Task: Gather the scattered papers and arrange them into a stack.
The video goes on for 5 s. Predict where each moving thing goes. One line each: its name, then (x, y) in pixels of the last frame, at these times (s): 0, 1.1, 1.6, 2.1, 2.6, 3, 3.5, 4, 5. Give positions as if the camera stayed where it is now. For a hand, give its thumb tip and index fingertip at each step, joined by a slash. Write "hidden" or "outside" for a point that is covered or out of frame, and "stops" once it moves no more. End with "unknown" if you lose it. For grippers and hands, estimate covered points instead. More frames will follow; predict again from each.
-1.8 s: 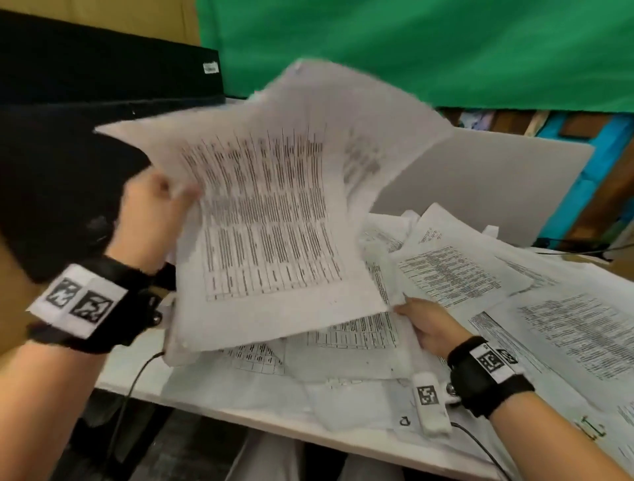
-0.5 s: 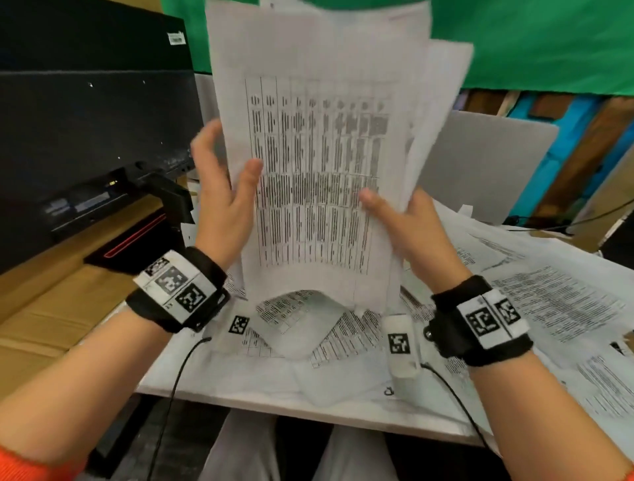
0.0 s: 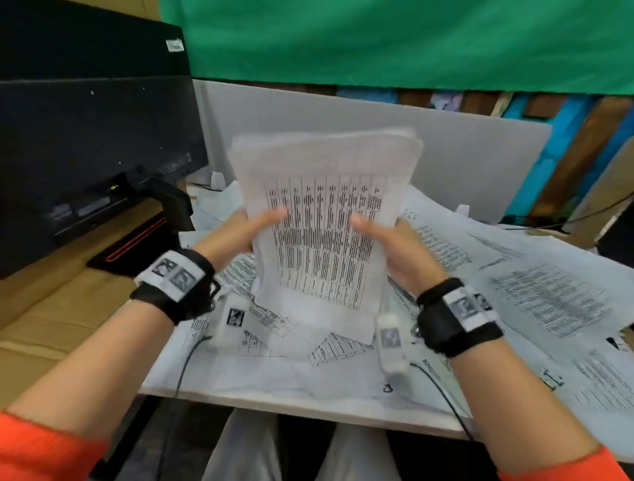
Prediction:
stack of printed papers: (319, 236) (319, 274) (329, 285) (345, 325) (331, 306) (327, 280) (340, 191) (341, 214) (337, 268)
printed table sheets: (238, 273) (231, 278) (229, 170) (293, 219) (274, 147) (327, 270) hidden hidden hidden
printed sheets marked Admin: hidden (232, 220) (232, 220) (232, 220) (232, 220) (232, 220) (232, 220) (232, 220) (248, 190)
left hand: (296, 206)/(291, 199) (219, 271)/(195, 285) (202, 173)/(199, 155) (218, 185)/(206, 200) (222, 180)/(237, 164) (279, 256)/(275, 248) (274, 189)/(273, 182) (301, 212)/(302, 210) (225, 216)/(228, 220)
right hand: (344, 213)/(350, 203) (353, 290)/(357, 291) (358, 292)/(368, 277) (366, 264)/(362, 268) (365, 313)/(362, 315) (391, 270)/(385, 294) (372, 216)/(376, 199) (367, 236)/(371, 223) (363, 300)/(367, 289)

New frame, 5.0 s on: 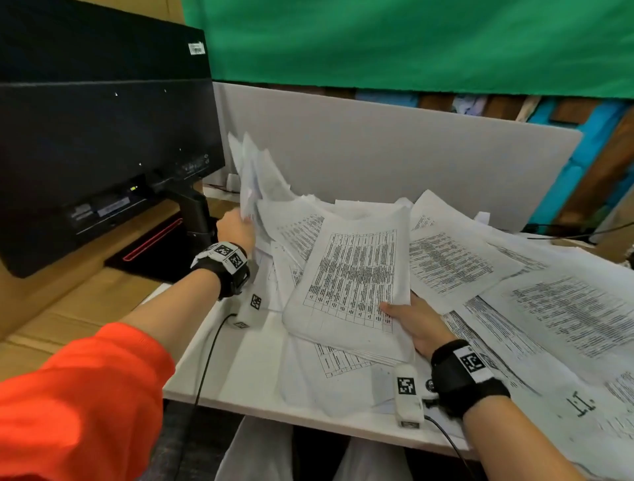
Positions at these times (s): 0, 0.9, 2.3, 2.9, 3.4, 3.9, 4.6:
stack of printed papers: (354, 276) (356, 333) (356, 333) (356, 333) (356, 333) (375, 240) (354, 286)
printed sheets marked Admin: (266, 193) (285, 101) (365, 279) (373, 285) (398, 211) (403, 234) (363, 283)
curled printed sheets: hidden (224, 281) (224, 281) (224, 281) (224, 281) (224, 281) (238, 267)
left hand: (241, 219)/(243, 223) (232, 116)/(237, 113) (328, 282)/(327, 286) (327, 276)/(335, 282) (328, 244)/(311, 216) (343, 198)/(327, 181) (195, 280)/(195, 243)
right hand: (379, 308)/(382, 297) (377, 197)/(401, 199) (402, 307)/(398, 308) (395, 306)/(388, 300) (410, 269)/(417, 236) (392, 257)/(401, 233) (376, 305)/(389, 294)

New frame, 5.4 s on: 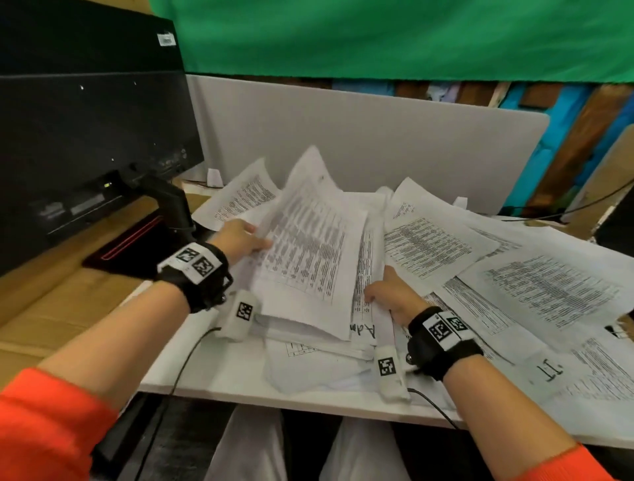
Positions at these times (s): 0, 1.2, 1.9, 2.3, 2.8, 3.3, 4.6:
stack of printed papers: (332, 288) (343, 187) (353, 257) (358, 260) (356, 268) (355, 309) (357, 271)
printed sheets marked IT: hidden hidden (305, 321) (307, 310) (258, 166) (299, 181) (358, 263)
left hand: (274, 243)/(263, 237) (313, 148)/(306, 128) (260, 261)/(219, 256) (279, 276)/(280, 267) (206, 139)/(210, 131) (187, 166)/(202, 162) (303, 273)/(306, 265)
right hand: (367, 299)/(377, 273) (374, 155)/(386, 135) (372, 279)/(380, 276) (386, 290)/(386, 289) (370, 238)/(396, 225) (390, 270)/(387, 267) (399, 293)/(392, 317)

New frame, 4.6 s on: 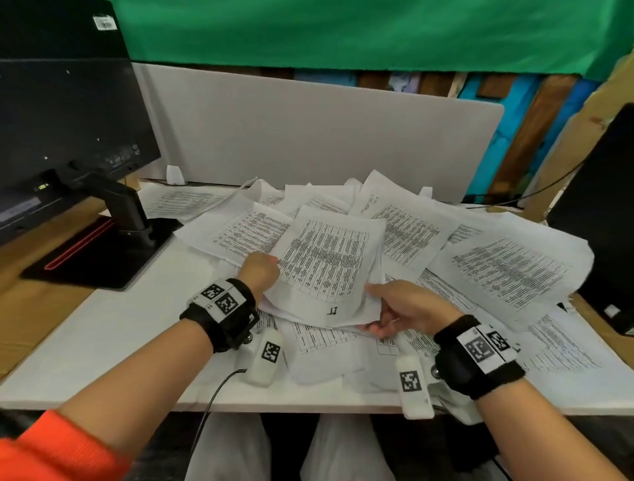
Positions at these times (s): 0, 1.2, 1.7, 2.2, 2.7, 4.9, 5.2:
loose printed sheet: (243, 230) (272, 135) (335, 215) (330, 258) (329, 266) hidden hidden
printed sheet marked HR: (228, 308) (228, 308) (228, 308) (229, 281) (261, 123) hidden hidden
single printed sheet: (178, 202) (178, 202) (178, 202) (178, 202) hidden (203, 199) (198, 178)
left hand: (270, 271)/(274, 262) (251, 99)/(281, 71) (234, 235)/(210, 229) (207, 271)/(195, 261) (180, 97)/(185, 78) (235, 218)/(221, 218) (233, 181)/(231, 183)
right hand: (367, 285)/(361, 310) (358, 224)/(388, 209) (366, 255)/(366, 259) (366, 277)/(368, 280) (356, 198)/(355, 208) (356, 275)/(367, 267) (359, 273)/(368, 264)

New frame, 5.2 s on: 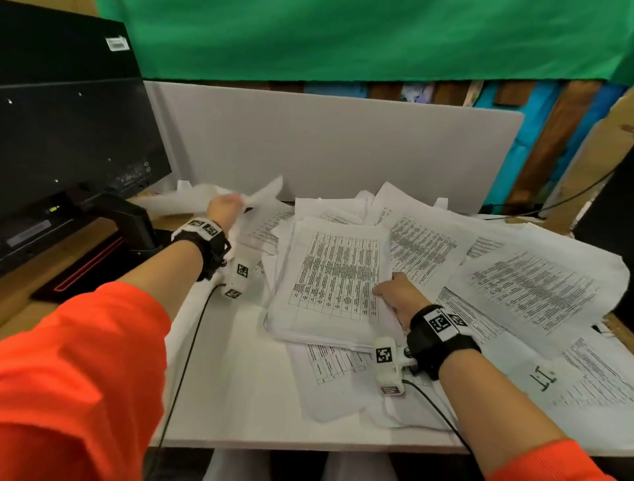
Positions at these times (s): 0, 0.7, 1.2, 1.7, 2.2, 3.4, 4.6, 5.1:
stack of printed papers: (334, 278) (335, 278) (334, 281) (359, 274) (369, 272) (287, 371) stops
single printed sheet: (208, 198) (336, 273) hidden hidden hidden hidden hidden hidden
uneven bundle of printed sheets: (332, 362) (332, 362) (332, 362) (303, 296) (305, 260) (288, 266) (289, 256) (276, 245)
left hand: (243, 198)/(241, 199) (292, 288)/(301, 267) (253, 267)/(237, 257) (286, 235)/(281, 249) (281, 233)/(290, 218) (222, 257)/(243, 269) (225, 250)/(219, 268) (207, 220)/(236, 248)
right hand: (374, 292)/(383, 281) (391, 280)/(379, 287) (378, 286)/(379, 286) (400, 292)/(395, 280) (406, 292)/(397, 291) (336, 282)/(329, 279) (328, 263)/(327, 259) (330, 246)/(324, 235)

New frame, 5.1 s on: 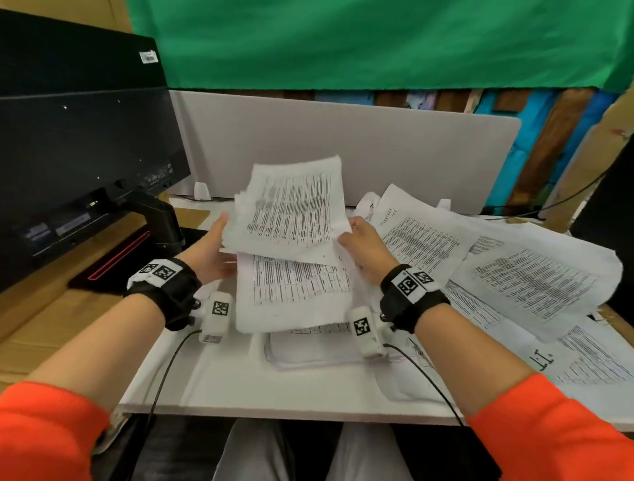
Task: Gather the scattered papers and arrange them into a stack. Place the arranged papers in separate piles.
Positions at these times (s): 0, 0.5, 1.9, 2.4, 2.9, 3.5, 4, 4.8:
stack of printed papers: (312, 337) (312, 337) (320, 287) (326, 209) (311, 213) (226, 294) (227, 290) (231, 270)
uneven bundle of printed sheets: (292, 238) (322, 120) (318, 278) hidden hidden hidden hidden hidden
left hand: (230, 214)/(255, 241) (278, 154)/(269, 131) (282, 281)/(279, 279) (279, 172)/(259, 159) (296, 260)/(291, 243) (176, 313)/(183, 308) (177, 313)/(184, 306) (185, 300)/(193, 295)
right hand: (342, 239)/(337, 228) (370, 190)/(372, 167) (351, 291)/(358, 284) (357, 193)/(359, 179) (321, 258)/(325, 241) (293, 276)/(313, 247) (311, 265)/(314, 252) (328, 242)/(327, 238)

